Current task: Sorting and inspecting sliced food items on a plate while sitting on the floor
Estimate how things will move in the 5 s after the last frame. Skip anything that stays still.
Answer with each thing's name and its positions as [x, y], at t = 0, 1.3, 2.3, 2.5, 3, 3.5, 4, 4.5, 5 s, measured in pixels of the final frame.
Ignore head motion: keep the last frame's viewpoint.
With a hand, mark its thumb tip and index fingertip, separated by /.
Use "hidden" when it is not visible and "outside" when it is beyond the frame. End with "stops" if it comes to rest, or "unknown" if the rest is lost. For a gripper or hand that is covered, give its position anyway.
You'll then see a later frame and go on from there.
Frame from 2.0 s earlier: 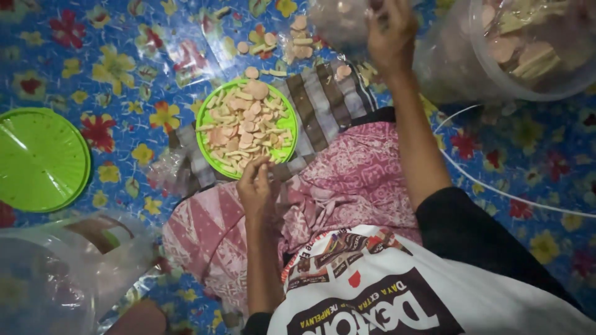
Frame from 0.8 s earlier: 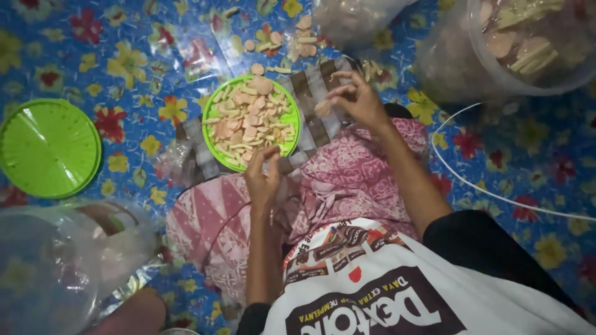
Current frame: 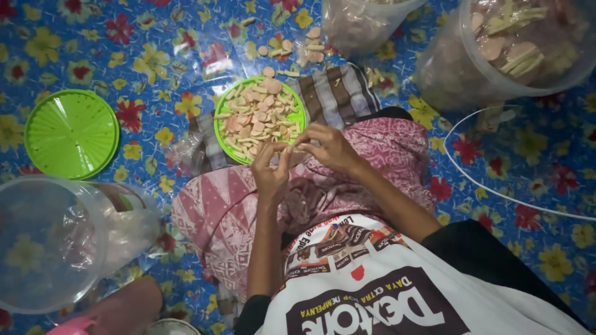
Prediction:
small clear packet of sausage slices and sticks: [292, 156] [289, 142] [291, 155] [294, 158] [300, 143] hidden hidden hidden hidden
small clear packet of sausage slices and sticks: [313, 53] [313, 53] [313, 53] [313, 53] [313, 53] [313, 53] [313, 53] [309, 48] [307, 72]
left hand: [290, 147]/[291, 148] [285, 130]/[286, 132] [283, 147]/[285, 150] [287, 149]/[288, 152] [271, 146]/[273, 136] [259, 150]/[262, 143] [258, 137]/[263, 132] [257, 137]/[262, 131] [262, 138]/[266, 132]
right hand: [297, 147]/[294, 142] [292, 136]/[294, 134] [296, 151]/[297, 147] [298, 153]/[299, 150] [313, 134]/[315, 132] outside [315, 51]/[314, 39] [305, 59]/[307, 39] [311, 63]/[314, 65]

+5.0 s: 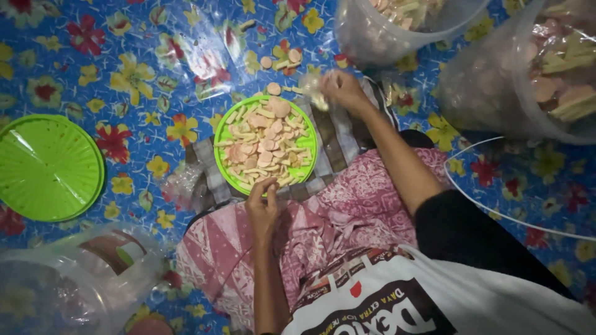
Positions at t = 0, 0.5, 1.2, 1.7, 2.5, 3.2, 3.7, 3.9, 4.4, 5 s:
small clear packet of sausage slices and sticks: [317, 94] [322, 149] [309, 182] [315, 199] [305, 194] [305, 199] [308, 218] [308, 224] [309, 225] [304, 207]
left hand: [272, 186]/[276, 180] [289, 190]/[288, 183] [295, 201]/[294, 198] [303, 215]/[288, 199] [296, 190]/[295, 187] [295, 190]/[296, 188] [303, 210]/[303, 212] [295, 218]/[296, 220] [302, 219]/[302, 221] [293, 202]/[294, 206]
right hand: [322, 84]/[326, 86] [332, 149]/[314, 120] [322, 190]/[317, 154] [326, 197]/[327, 165] [307, 187]/[304, 178] [307, 185]/[305, 180] [311, 208]/[311, 206] [316, 213]/[318, 209] [315, 218]/[315, 209] [309, 198]/[311, 194]

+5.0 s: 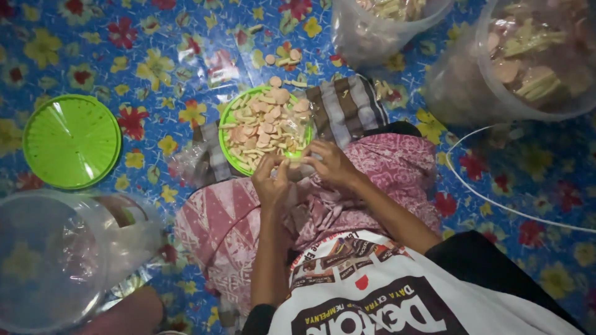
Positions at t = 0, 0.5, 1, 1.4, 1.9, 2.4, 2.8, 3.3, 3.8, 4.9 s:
small clear packet of sausage slices and sticks: [298, 116] [298, 116] [298, 116] [298, 116] [298, 116] [298, 116] [298, 116] [295, 117] [296, 122] [299, 169]
left hand: [286, 159]/[286, 161] [277, 150]/[278, 152] [286, 152]/[287, 155] [283, 162]/[283, 164] [268, 175]/[275, 164] [267, 179]/[272, 172] [264, 170]/[268, 163] [262, 160]/[266, 153] [266, 159]/[269, 152] [285, 168]/[285, 168]
right hand: [302, 160]/[304, 158] [302, 148]/[305, 146] [294, 155]/[296, 154] [305, 160]/[308, 159] [320, 148]/[323, 146] unknown

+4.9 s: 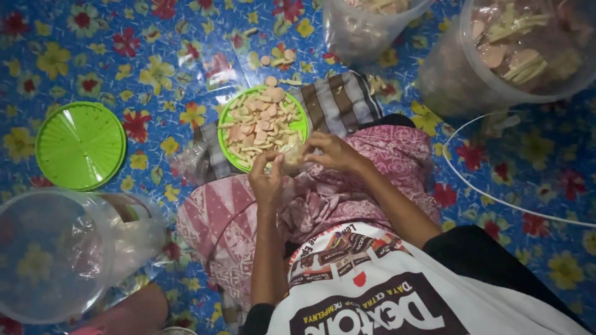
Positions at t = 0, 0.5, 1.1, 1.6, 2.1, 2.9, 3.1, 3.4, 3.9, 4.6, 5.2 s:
small clear packet of sausage slices and sticks: [293, 155] [296, 165] [287, 140] [297, 148] [296, 157] [294, 171] [296, 168] [294, 163] [291, 150] [294, 157] [295, 169]
left hand: [280, 155]/[280, 155] [281, 155]/[281, 155] [267, 140]/[266, 141] [292, 142]/[292, 141] [288, 149]/[288, 150] [292, 163]/[290, 165] [295, 162]/[294, 162] [290, 155]/[289, 158] [273, 146]/[272, 148] [280, 148]/[280, 152] [274, 163]/[279, 166]
right hand: [304, 160]/[303, 152] [304, 173]/[300, 165] [305, 158]/[301, 145] [298, 145]/[299, 142] [298, 149]/[300, 148] [300, 166]/[301, 161] [299, 163]/[301, 160] [301, 156]/[304, 155] [309, 140]/[309, 136] [301, 150]/[305, 149] [312, 158]/[313, 157]

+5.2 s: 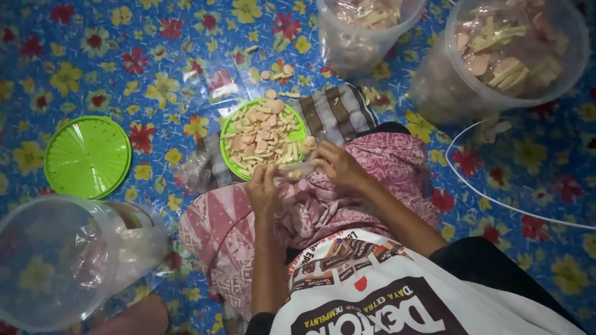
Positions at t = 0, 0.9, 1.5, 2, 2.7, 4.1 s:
small clear packet of sausage slices and sticks: [295, 172] [360, 45] hidden hidden hidden hidden
small clear packet with a sausage slice: [310, 142] [310, 142] [310, 142] [314, 142] [293, 170] [288, 164]
left hand: [275, 167]/[280, 170] [261, 171]/[259, 173] [269, 165]/[270, 167] [271, 164]/[269, 150] [289, 163]/[290, 164] [283, 152]/[283, 155]
right hand: [311, 163]/[312, 162] [337, 62]/[342, 55] [323, 149]/[323, 134] [316, 139]/[316, 130] [294, 168]/[295, 162] [292, 161]/[293, 159]

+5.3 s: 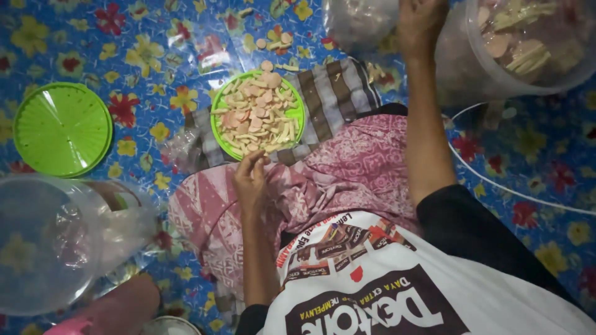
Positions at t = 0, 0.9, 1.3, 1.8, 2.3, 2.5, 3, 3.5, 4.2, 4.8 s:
small clear packet of pale food sticks: [287, 133] [287, 133] [289, 131] [288, 130] [294, 146] [296, 156] [294, 160] [288, 154] [295, 139] hidden
left hand: [259, 162]/[263, 151] [279, 147]/[273, 140] [281, 142]/[277, 133] [281, 137]/[280, 127] [292, 147]/[291, 145] [294, 149]/[293, 149] [284, 152]/[282, 154] [288, 146]/[284, 148] [279, 128]/[282, 134] [265, 132]/[270, 127]
right hand: outside [308, 143]/[302, 133] [298, 143]/[297, 127] [294, 131]/[293, 119] [297, 141]/[296, 130] [298, 150]/[296, 146] [301, 152]/[303, 151] [294, 150]/[294, 145] [301, 130]/[304, 131] outside

